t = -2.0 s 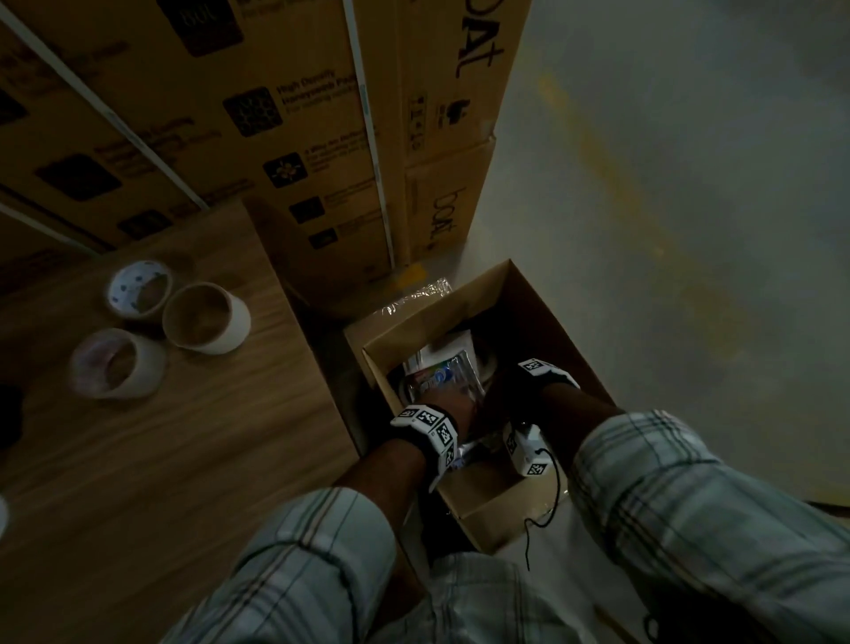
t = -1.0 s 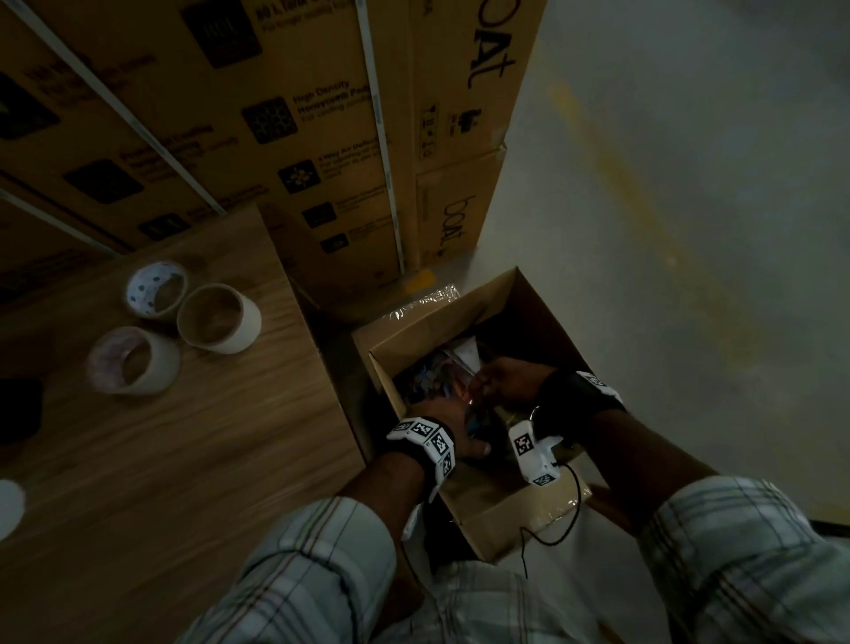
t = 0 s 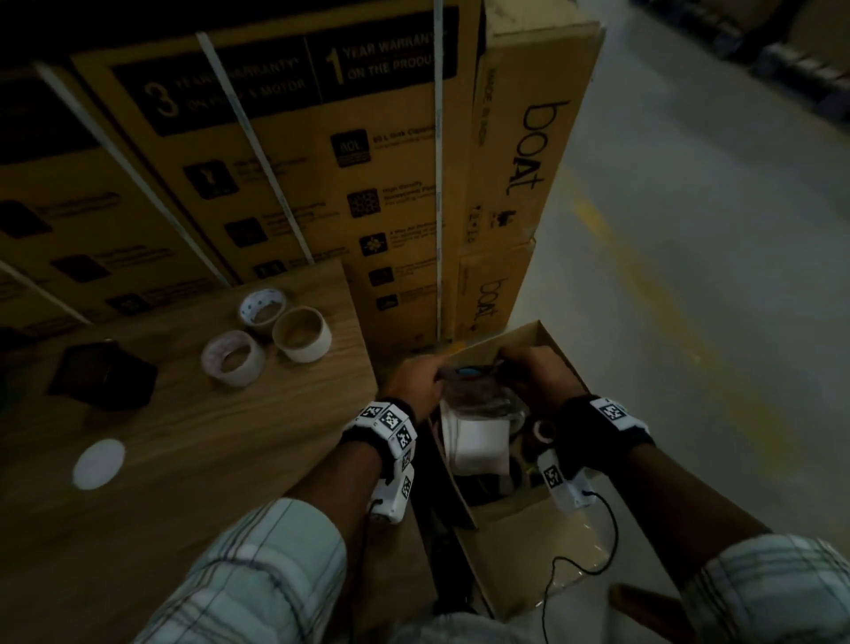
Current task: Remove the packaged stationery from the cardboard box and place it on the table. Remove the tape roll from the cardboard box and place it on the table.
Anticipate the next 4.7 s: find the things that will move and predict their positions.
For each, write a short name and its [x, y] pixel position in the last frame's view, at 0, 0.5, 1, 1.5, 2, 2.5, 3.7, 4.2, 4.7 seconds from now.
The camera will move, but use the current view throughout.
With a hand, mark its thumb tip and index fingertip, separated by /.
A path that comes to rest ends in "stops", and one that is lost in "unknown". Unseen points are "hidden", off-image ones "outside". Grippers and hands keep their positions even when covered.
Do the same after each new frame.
shiny packet of colored pens: [471, 392] [283, 449] outside outside outside outside hidden hidden hidden
left hand: [442, 380]/[451, 374] [241, 415]/[256, 407] outside outside outside outside [485, 412]/[479, 414] [493, 420]/[489, 423] [488, 406]/[483, 408]
right hand: [496, 378]/[488, 366] [320, 413]/[315, 397] outside outside outside outside [541, 407]/[541, 397] unknown

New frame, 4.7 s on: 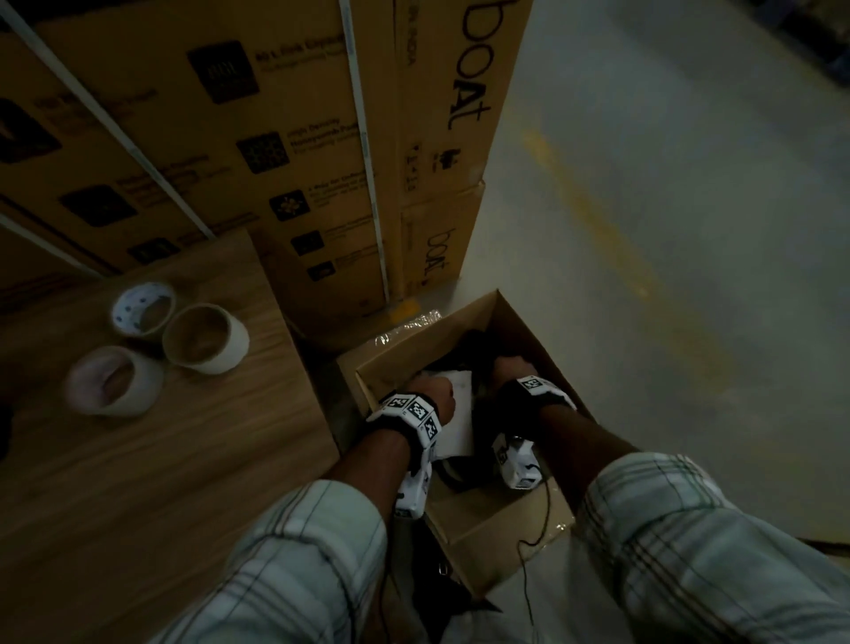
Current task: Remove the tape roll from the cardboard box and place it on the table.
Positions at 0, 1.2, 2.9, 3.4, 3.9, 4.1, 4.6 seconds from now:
stack of white paper: [453, 413] [453, 413] [453, 413] [442, 392] [436, 404] [431, 406] [456, 402]
left hand: [448, 394]/[442, 394] outside [426, 422]/[423, 416] [448, 411]/[442, 411] [423, 404]/[420, 404] [418, 402]/[415, 404] [431, 397]/[426, 397]
right hand: [489, 374]/[500, 366] outside [470, 395]/[473, 386] unknown

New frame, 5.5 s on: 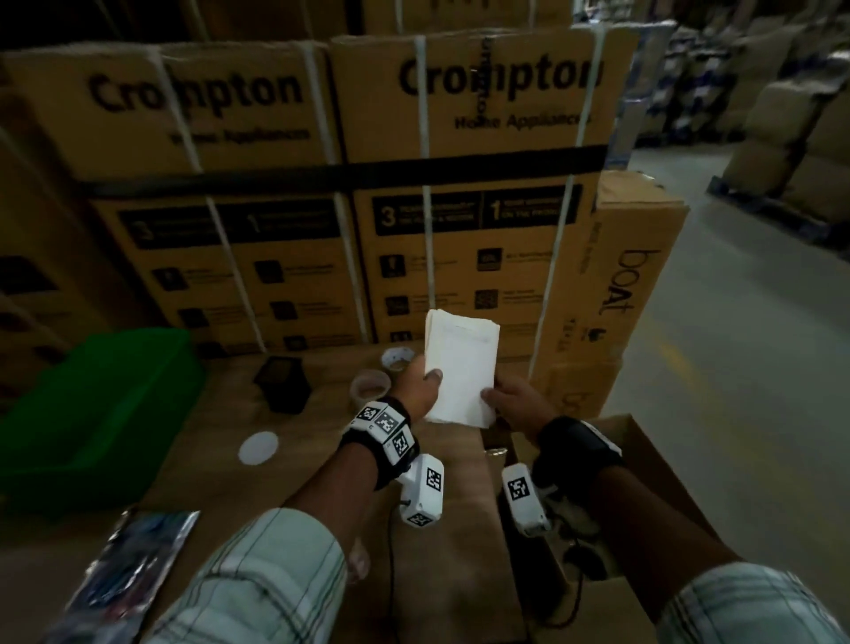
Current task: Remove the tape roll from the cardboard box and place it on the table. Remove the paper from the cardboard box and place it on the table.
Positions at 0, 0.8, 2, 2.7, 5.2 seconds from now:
stack of white paper: [461, 368] [255, 500] [273, 565] [277, 539] [277, 539]
left hand: [438, 369]/[434, 362] [199, 531]/[204, 526] [227, 560]/[228, 541] [485, 448]/[481, 461] unknown
right hand: [483, 390]/[477, 382] [252, 531]/[259, 516] [252, 580]/[277, 554] [534, 479]/[531, 477] unknown

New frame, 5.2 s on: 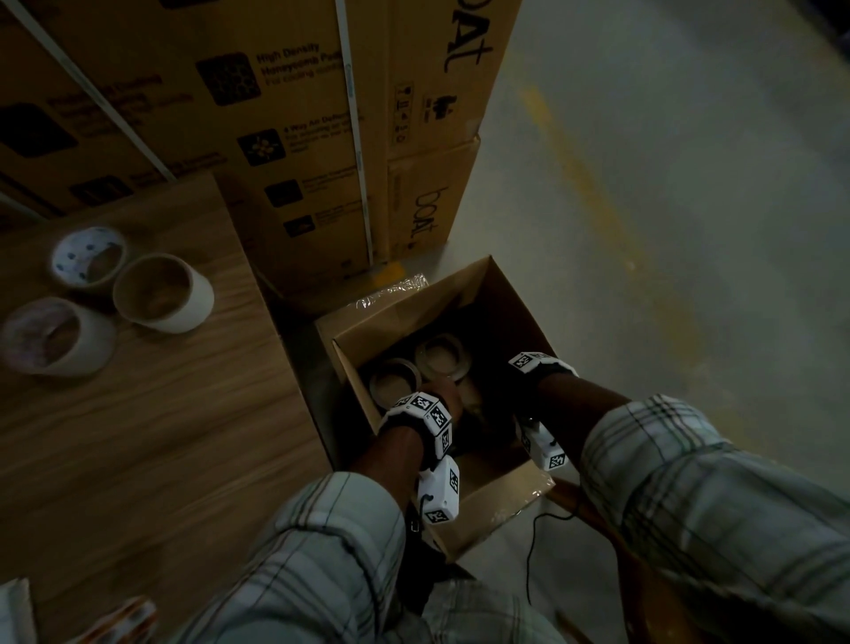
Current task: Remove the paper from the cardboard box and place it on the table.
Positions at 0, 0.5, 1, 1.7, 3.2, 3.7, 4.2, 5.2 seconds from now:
narrow yellow stationery packet: hidden hidden [462, 385] [349, 432] outside outside outside outside

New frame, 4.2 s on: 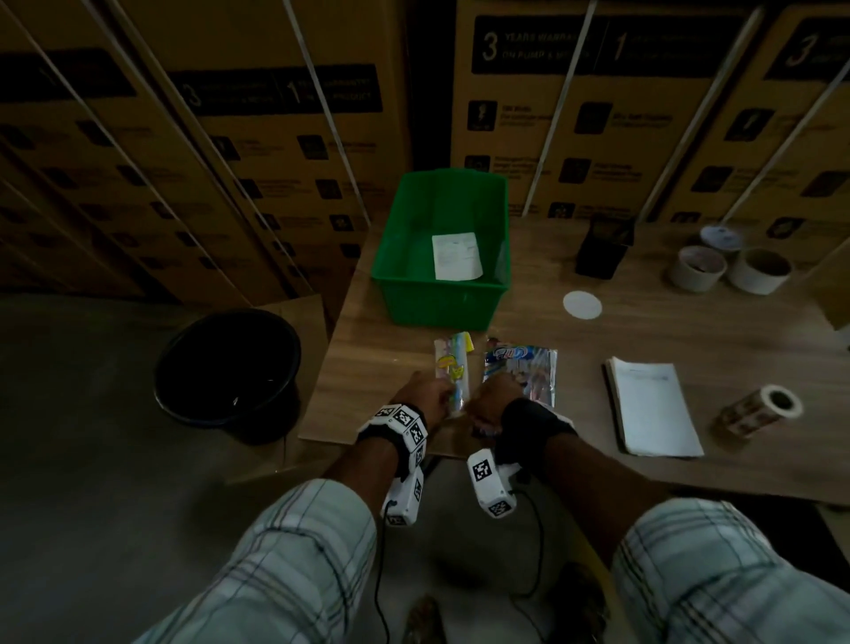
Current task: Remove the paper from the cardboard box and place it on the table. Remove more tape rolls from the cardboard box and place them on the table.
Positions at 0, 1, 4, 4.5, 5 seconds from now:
thin clear tape roll: hidden hidden [834, 414] outside outside
left hand: [442, 400]/[453, 395] [695, 348]/[684, 351] outside/[821, 416] outside outside
right hand: [469, 410]/[478, 409] [742, 358]/[741, 356] outside outside outside

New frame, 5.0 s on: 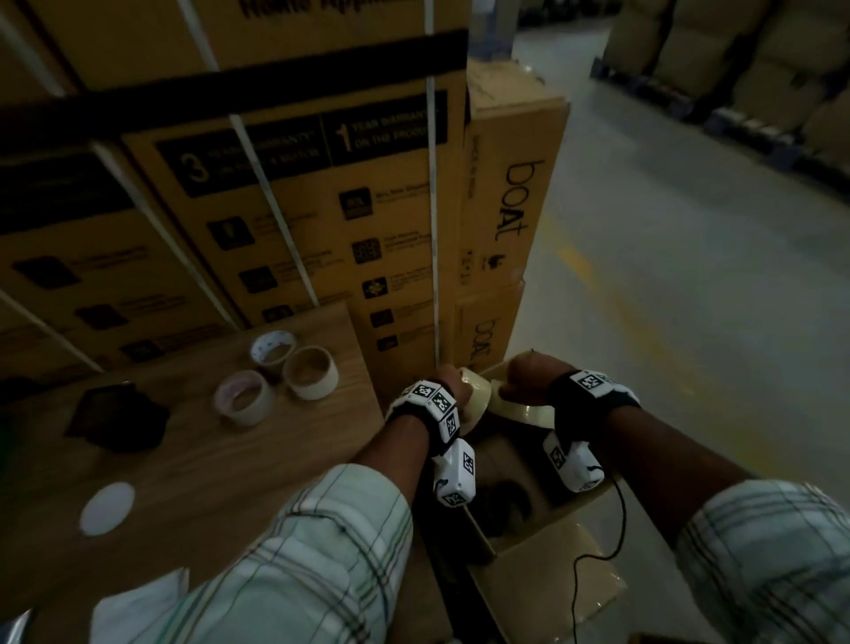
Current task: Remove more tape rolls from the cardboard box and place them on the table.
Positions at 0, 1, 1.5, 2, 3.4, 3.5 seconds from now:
thin clear tape roll: [467, 397] [419, 400] [467, 421] [311, 463] [279, 505] [275, 512]
thick clear tape roll: [521, 401] [482, 427] [524, 435] [377, 472] [359, 467] [357, 473]
left hand: [466, 389]/[458, 393] [395, 425]/[385, 418] [466, 440]/[459, 440] [301, 512]/[297, 500] [298, 546]/[308, 534] [298, 552]/[312, 536]
right hand: [503, 390]/[520, 391] [439, 448]/[465, 447] [508, 455]/[528, 460] [372, 546]/[367, 508] [347, 549]/[337, 515] [349, 558]/[342, 524]

